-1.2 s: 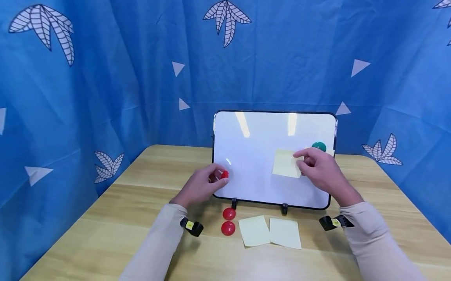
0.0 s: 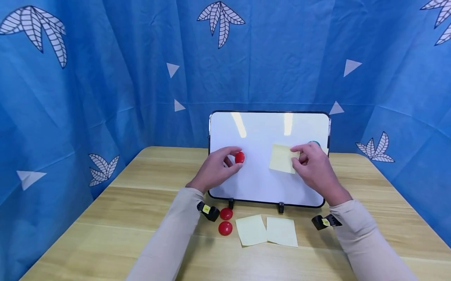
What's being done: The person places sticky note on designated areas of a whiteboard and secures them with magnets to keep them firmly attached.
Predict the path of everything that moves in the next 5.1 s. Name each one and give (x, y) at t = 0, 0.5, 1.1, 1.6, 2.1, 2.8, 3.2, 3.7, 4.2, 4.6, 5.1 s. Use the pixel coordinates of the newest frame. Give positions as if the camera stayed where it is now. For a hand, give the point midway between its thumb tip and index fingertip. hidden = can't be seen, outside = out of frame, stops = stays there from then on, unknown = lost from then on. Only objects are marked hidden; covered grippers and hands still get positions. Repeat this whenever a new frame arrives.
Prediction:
red round magnet: (240, 158) (245, 154) (259, 148) (267, 145) (276, 141) (276, 140) (279, 141) (283, 145) stops
left hand: (240, 160) (244, 157) (259, 150) (268, 149) (275, 144) (275, 144) (280, 143) (283, 147) (284, 148) (284, 147) (275, 147)

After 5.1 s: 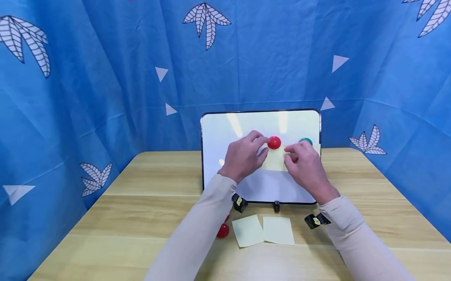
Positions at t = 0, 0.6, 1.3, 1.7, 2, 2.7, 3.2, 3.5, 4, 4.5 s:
red round magnet: (228, 218) (228, 218) (228, 218) (228, 218) (222, 215) (221, 213) (222, 213) (222, 211) (220, 206) (220, 198)
pale yellow sticky note: (248, 231) (248, 231) (248, 231) (248, 231) (248, 231) (248, 228) (250, 229) (249, 225) (249, 219) (252, 217)
left hand: (266, 146) (231, 172) (217, 200) (219, 212) (221, 215) (221, 219) (220, 219) (220, 217) (222, 211) (221, 204)
right hand: (283, 154) (273, 161) (256, 187) (249, 205) (248, 217) (251, 223) (255, 219) (254, 215) (250, 207) (251, 203)

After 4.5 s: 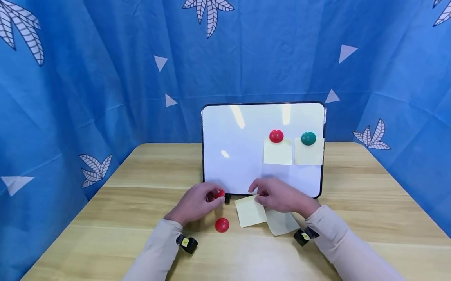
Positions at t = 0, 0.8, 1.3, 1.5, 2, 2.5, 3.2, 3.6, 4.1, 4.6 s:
red round magnet: (219, 194) (209, 181) (206, 179) (205, 176) (205, 173) (206, 174) (205, 173) (206, 172) (208, 169) (210, 163)
pale yellow sticky note: (251, 212) (252, 204) (254, 199) (253, 197) (251, 191) (250, 186) (250, 176) (246, 169) (244, 161) (244, 159)
left hand: (221, 198) (209, 184) (206, 180) (206, 178) (205, 174) (206, 175) (206, 174) (207, 173) (209, 170) (211, 164)
right hand: (250, 197) (251, 193) (252, 190) (252, 187) (253, 180) (253, 178) (252, 167) (248, 159) (246, 151) (246, 149)

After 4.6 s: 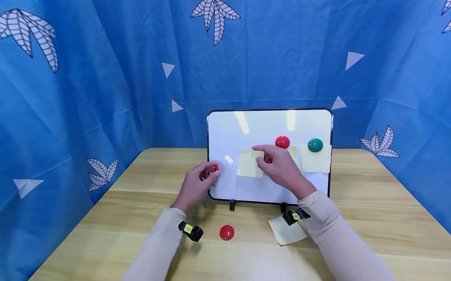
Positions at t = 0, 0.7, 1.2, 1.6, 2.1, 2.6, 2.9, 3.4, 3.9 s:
red round magnet: (216, 168) (220, 159) (225, 157) (231, 151) (236, 145) (241, 143) (245, 143) (248, 143) (250, 143)
left hand: (216, 169) (221, 161) (226, 158) (231, 152) (236, 147) (241, 145) (245, 144) (248, 144) (250, 143)

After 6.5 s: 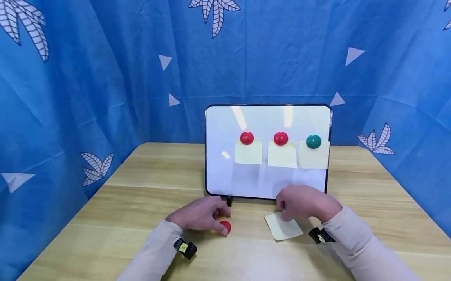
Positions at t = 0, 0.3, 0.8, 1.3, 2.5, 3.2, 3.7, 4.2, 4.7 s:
red round magnet: (225, 227) (225, 227) (224, 223) (224, 223) (224, 216) (222, 207) (216, 190) (209, 181) (206, 177)
pale yellow sticky note: (283, 226) (282, 229) (278, 230) (268, 226) (261, 209) (263, 207) (261, 193) (260, 187) (252, 179)
left hand: (226, 226) (225, 227) (225, 226) (224, 227) (224, 220) (224, 212) (216, 195) (209, 183) (205, 178)
right hand: (280, 218) (280, 220) (278, 222) (268, 218) (255, 203) (256, 202) (260, 189) (259, 182) (253, 174)

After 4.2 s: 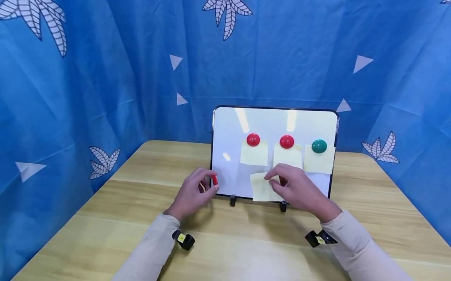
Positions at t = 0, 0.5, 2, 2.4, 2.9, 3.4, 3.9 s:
red round magnet: (215, 180) (212, 176) (203, 167) (204, 164) (212, 149) (220, 141) (224, 140)
pale yellow sticky note: (266, 187) (259, 180) (232, 154) (228, 155) (229, 150) stops
left hand: (215, 182) (211, 177) (204, 167) (203, 164) (212, 150) (220, 142) (224, 141)
right hand: (265, 183) (259, 175) (232, 150) (232, 147) stops

